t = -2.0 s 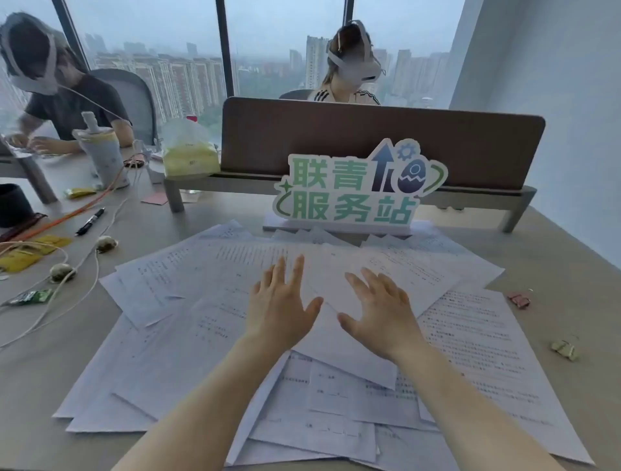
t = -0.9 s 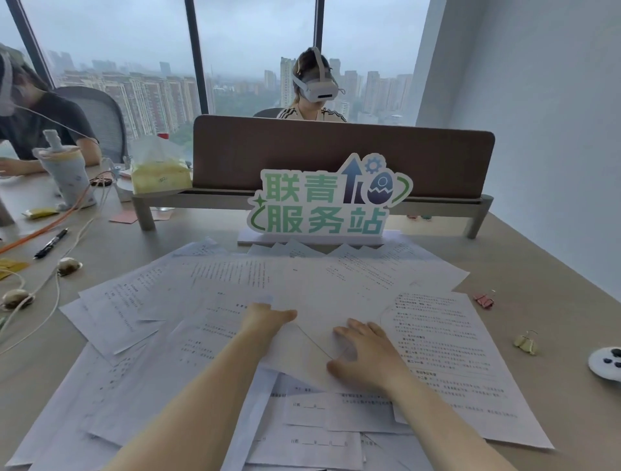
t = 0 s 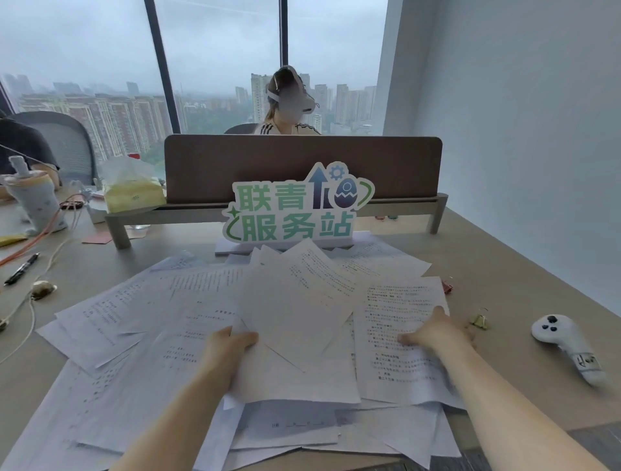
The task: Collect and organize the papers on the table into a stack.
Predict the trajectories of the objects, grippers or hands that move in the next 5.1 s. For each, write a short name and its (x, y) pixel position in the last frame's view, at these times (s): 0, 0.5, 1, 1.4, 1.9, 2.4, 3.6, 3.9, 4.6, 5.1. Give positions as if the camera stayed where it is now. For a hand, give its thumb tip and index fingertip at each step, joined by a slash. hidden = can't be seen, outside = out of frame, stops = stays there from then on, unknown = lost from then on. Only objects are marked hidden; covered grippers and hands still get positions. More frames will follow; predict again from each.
stack of printed papers: (296, 328) (309, 337) (302, 331) (261, 297) (269, 303) (278, 302) (328, 302) (327, 289) (324, 255) (328, 261)
bunch of printed sheets: (403, 340) (388, 359) (380, 353) (380, 302) (430, 222) (363, 240) hidden hidden hidden hidden
left hand: (256, 341)/(256, 338) (268, 351)/(267, 348) (262, 345)/(261, 344) (220, 331)/(220, 330) (231, 328)/(227, 331) (254, 326)/(253, 324) (262, 302)/(285, 300) (262, 274)/(271, 270) (289, 264)/(285, 254) (300, 258)/(299, 254)
right hand: (391, 339)/(436, 320) (373, 343)/(414, 314) (390, 328)/(386, 330) (426, 286)/(431, 297) (490, 235)/(486, 242) (427, 243)/(425, 253) (360, 299)/(365, 271) (361, 280)/(363, 253) (359, 251)/(411, 219) (385, 231)/(401, 224)

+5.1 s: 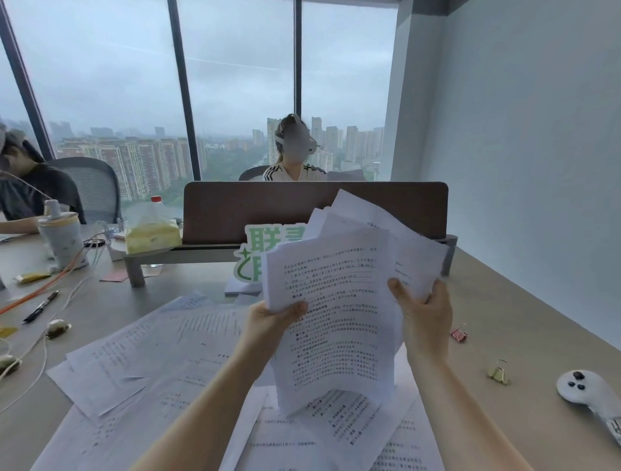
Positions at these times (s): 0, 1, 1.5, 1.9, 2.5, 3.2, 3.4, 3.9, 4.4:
stack of printed papers: (335, 311) (294, 314) (254, 384) (252, 391) (258, 395) (258, 394) (257, 394) (260, 382) (258, 380)
bunch of printed sheets: hidden (379, 408) (352, 389) (346, 373) (353, 378) (352, 360) (368, 326) (400, 292) (406, 300)
left hand: (307, 307)/(306, 302) (265, 314)/(267, 315) (215, 378)/(215, 381) (213, 383)/(212, 386) (221, 387)/(220, 391) (220, 388)/(218, 393) (220, 389)/(219, 394) (225, 384)/(223, 389) (222, 385)/(222, 385)
right hand: (392, 281)/(408, 273) (382, 315)/(385, 318) (355, 389)/(384, 353) (377, 379)/(383, 381) (369, 401)/(414, 378) (388, 373)/(396, 367) (415, 340)/(421, 340) (442, 301)/(452, 295) (443, 323)/(456, 319)

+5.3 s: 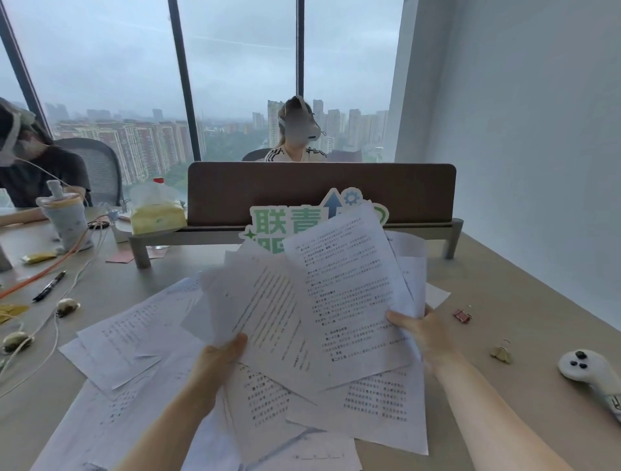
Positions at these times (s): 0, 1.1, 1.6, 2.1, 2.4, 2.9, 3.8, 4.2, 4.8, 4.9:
stack of printed papers: (320, 325) (313, 264) (332, 310) (327, 318) (302, 312) (249, 354) (250, 362) (272, 378) (274, 369) (273, 371)
bunch of printed sheets: hidden (410, 314) (410, 314) (410, 314) (410, 314) (375, 328) (388, 296) (346, 311) hidden hidden
left hand: (248, 336)/(248, 341) (269, 267)/(270, 268) (278, 292)/(279, 296) (296, 314)/(290, 311) (272, 305)/(271, 307) (216, 343)/(212, 344) (219, 357)/(217, 357) (228, 371)/(235, 369) (233, 341)/(239, 359) (241, 361)/(239, 365)
right hand: (382, 315)/(388, 303) (391, 263)/(373, 260) (432, 273)/(380, 263) (359, 308)/(361, 296) (381, 281)/(357, 289) (361, 403)/(354, 342) (410, 333)/(394, 314) (370, 346)/(349, 319) (332, 388)/(300, 360) (326, 399)/(296, 369)

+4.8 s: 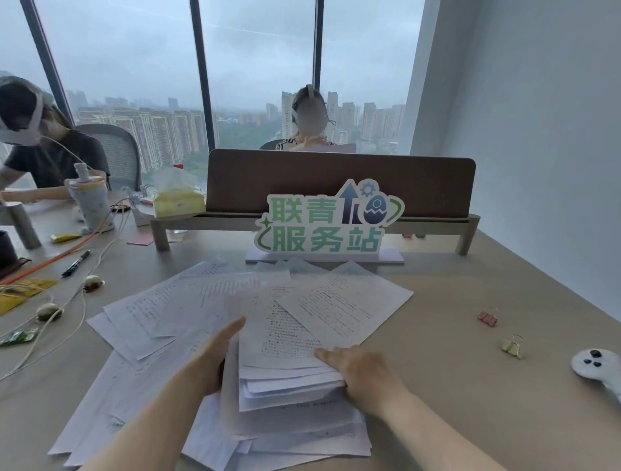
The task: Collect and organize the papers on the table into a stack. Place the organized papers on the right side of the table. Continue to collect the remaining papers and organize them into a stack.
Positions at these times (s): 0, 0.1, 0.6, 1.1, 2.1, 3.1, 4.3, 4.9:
stack of printed papers: (289, 350) (288, 352) (293, 348) (296, 354) (347, 323) (443, 365) (459, 360) (459, 360)
stack of printed papers: hidden hidden hidden hidden hidden (310, 370) (310, 370) (291, 377)
left hand: (250, 321)/(255, 338) (258, 340)/(255, 344) (256, 360)/(246, 353) (255, 358)/(248, 354) (316, 322)/(312, 312) (409, 359)/(406, 347) (278, 389)/(253, 342) (257, 386)/(252, 352)
right hand: (344, 371)/(314, 343) (338, 381)/(310, 351) (322, 355)/(329, 339) (343, 342)/(331, 342) (395, 338)/(401, 323) (504, 373)/(502, 361) (312, 372)/(332, 355) (316, 375)/(329, 330)

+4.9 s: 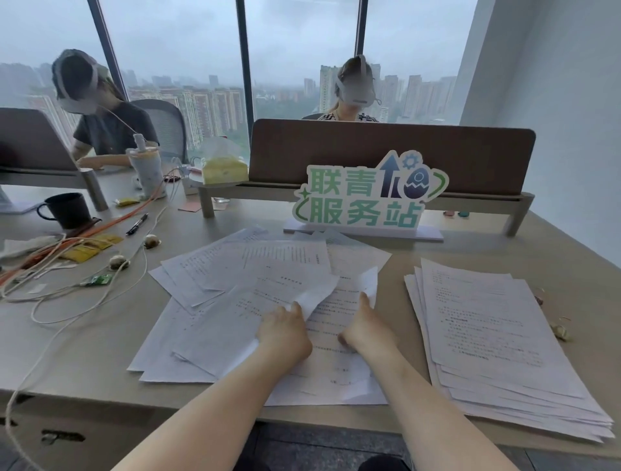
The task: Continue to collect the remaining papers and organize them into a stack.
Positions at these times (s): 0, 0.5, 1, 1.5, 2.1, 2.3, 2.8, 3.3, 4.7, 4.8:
stack of printed papers: (325, 335) (322, 336) (340, 337) (324, 323) (331, 316) (331, 315) (334, 311) (347, 322) (328, 315) (327, 314)
left hand: (294, 338)/(289, 309) (279, 320)/(285, 303) (355, 337)/(341, 309) (283, 296)/(285, 280) (272, 291)/(267, 268) (265, 285)/(266, 281) (285, 287)/(279, 295) (266, 282)/(277, 278) (210, 281)/(219, 280) (212, 280)/(219, 282)
right hand: (349, 335)/(363, 296) (348, 326)/(353, 299) (363, 282)/(360, 304) (363, 319)/(365, 313) (370, 302)/(372, 295) (369, 301)/(370, 294) (368, 298)/(367, 294) (384, 302)/(383, 300) (366, 303)/(366, 296) (366, 303)/(366, 296)

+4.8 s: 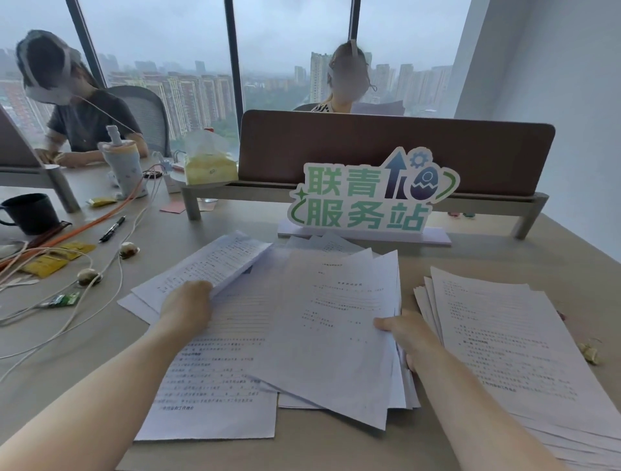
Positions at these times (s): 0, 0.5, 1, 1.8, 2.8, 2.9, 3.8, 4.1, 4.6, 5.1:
stack of printed papers: (330, 335) (342, 340) (334, 332) (353, 329) (380, 311) (385, 308) (381, 311) (383, 314) (379, 317) (346, 328)
bunch of printed sheets: (218, 364) (218, 364) (218, 364) (197, 367) (265, 309) (267, 300) (283, 295) (283, 294) (275, 272) (347, 321)
left hand: (197, 298)/(206, 300) (308, 319)/(305, 320) (377, 355)/(370, 358) (277, 346)/(236, 321) (300, 296)/(290, 270) (328, 300)/(299, 269) (268, 300)/(244, 296) (262, 303)/(253, 301) (253, 282)/(249, 279) (318, 323)/(312, 312)
right hand: (375, 324)/(373, 315) (376, 323)/(375, 323) (373, 324)/(369, 326) (402, 340)/(400, 337) (435, 324)/(427, 314) (436, 321)/(428, 310) (431, 322)/(424, 312) (431, 325)/(426, 314) (428, 333)/(419, 322) (393, 313)/(387, 316)

